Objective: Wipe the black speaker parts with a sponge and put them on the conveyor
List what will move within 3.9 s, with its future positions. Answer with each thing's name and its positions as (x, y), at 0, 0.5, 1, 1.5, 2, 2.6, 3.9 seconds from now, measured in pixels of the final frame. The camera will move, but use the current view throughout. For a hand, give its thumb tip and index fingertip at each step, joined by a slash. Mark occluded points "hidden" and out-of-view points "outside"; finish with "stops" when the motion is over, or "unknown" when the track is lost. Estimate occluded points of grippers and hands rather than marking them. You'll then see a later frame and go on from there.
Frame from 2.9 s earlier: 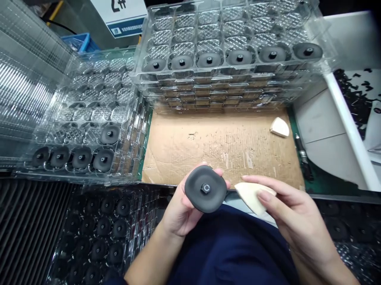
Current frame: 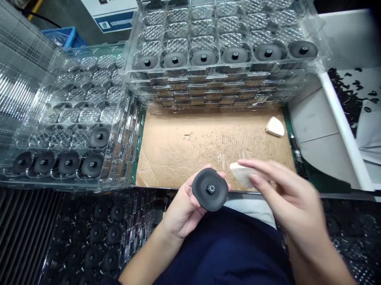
black oval speaker part: (210, 189) (205, 191) (208, 183) (212, 213) (216, 211) (221, 207) (223, 228)
white wedge sponge: (243, 174) (226, 173) (194, 198) (234, 221) (192, 224) (248, 177) (236, 148)
left hand: (211, 201)/(212, 169) (201, 198)/(202, 169) (204, 199)/(202, 173) (216, 220)/(210, 179) unknown
right hand: (238, 184)/(225, 174) (225, 175)/(215, 172) (221, 199)/(204, 185) (231, 216)/(215, 212) (213, 215)/(190, 208) (243, 186)/(233, 170) (234, 154)/(225, 145)

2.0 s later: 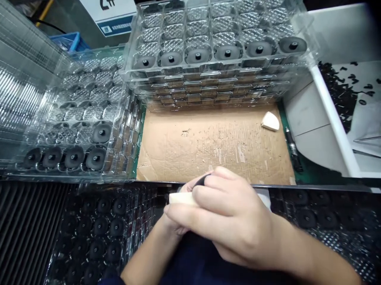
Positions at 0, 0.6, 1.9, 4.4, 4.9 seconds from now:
black oval speaker part: (203, 188) (208, 185) (206, 198) outside outside
white wedge sponge: (182, 199) (237, 162) (227, 137) hidden hidden
right hand: (199, 190)/(182, 189) (232, 171)/(223, 158) (226, 144)/(218, 137) unknown

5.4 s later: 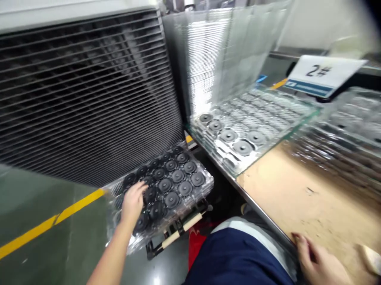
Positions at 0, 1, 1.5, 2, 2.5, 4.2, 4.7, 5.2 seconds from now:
black oval speaker part: hidden hidden hidden hidden outside (370, 216) outside outside
right hand: (295, 238)/(292, 239) outside unknown

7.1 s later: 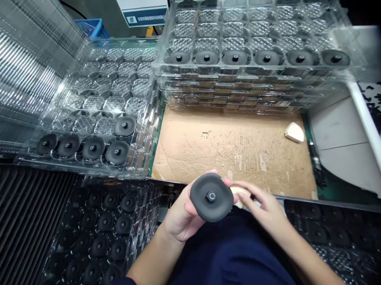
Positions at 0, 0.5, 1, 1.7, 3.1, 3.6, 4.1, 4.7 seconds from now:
white wedge sponge: (239, 193) (227, 192) (246, 182) (255, 186) (266, 205) (272, 175) (244, 156) (230, 162)
black oval speaker part: (211, 197) (231, 210) (248, 203) (252, 182) hidden (261, 205) (237, 176) (222, 178)
left hand: (197, 206)/(217, 173) (232, 211)/(238, 195) (250, 214)/(249, 185) (262, 201)/(244, 168) unknown
right hand: (239, 193)/(231, 186) (244, 193)/(220, 196) (271, 191)/(243, 186) (287, 212)/(263, 195) (301, 207)/(271, 195) (280, 185)/(249, 179) (259, 160)/(237, 153) (254, 168)/(239, 151)

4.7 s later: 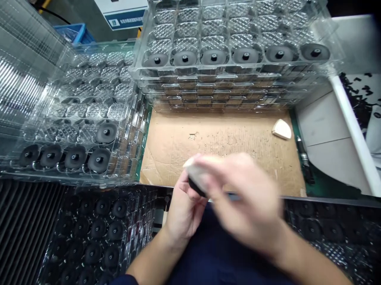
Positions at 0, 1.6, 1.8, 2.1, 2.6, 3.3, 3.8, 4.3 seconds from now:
white wedge sponge: (197, 172) (247, 175) (235, 189) (203, 212) (245, 215) (214, 233) (236, 190) (227, 183)
black oval speaker part: (198, 185) (214, 202) (213, 202) (210, 202) (207, 202) (206, 201) (224, 202) (235, 208)
left hand: (196, 179)/(198, 160) (207, 211)/(220, 176) unknown
right hand: (220, 177)/(206, 159) (245, 177)/(235, 168) (256, 204)/(231, 188) (235, 212)/(206, 208) (241, 206)/(228, 208) (217, 227)/(198, 219) (248, 205)/(227, 196) (251, 192)/(228, 187)

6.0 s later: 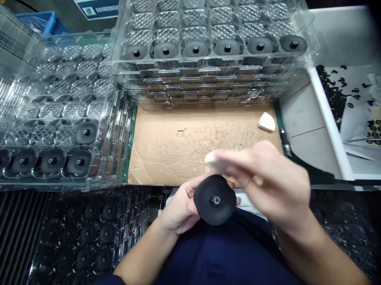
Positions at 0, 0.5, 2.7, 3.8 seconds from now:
white wedge sponge: (219, 163) (226, 156) (169, 203) (218, 155)
black oval speaker part: (210, 188) (200, 176) (199, 217) (204, 199)
right hand: (231, 174)/(212, 165) (229, 155)/(224, 151) (202, 206)/(178, 198) (226, 176)/(217, 173)

